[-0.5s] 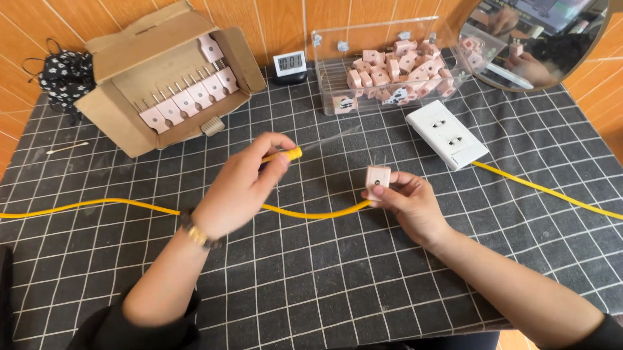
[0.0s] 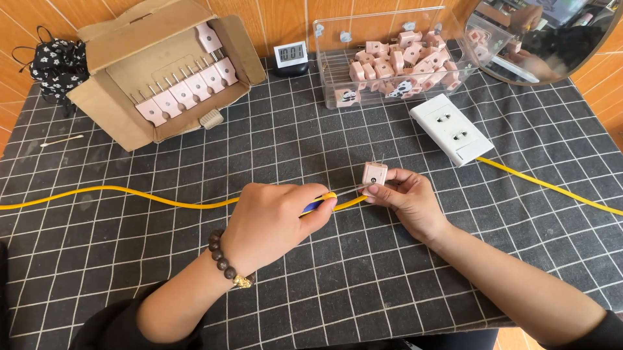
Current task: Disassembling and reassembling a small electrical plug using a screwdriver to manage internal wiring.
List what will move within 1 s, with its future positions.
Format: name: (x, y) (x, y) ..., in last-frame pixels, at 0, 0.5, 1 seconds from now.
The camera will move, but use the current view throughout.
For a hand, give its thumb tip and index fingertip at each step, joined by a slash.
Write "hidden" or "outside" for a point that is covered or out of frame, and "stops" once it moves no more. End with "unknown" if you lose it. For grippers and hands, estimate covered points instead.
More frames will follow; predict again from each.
yellow and blue screwdriver: (329, 197) (333, 201) (344, 202)
left hand: (329, 200)/(326, 197) (337, 208)/(331, 206) (354, 221)/(342, 215)

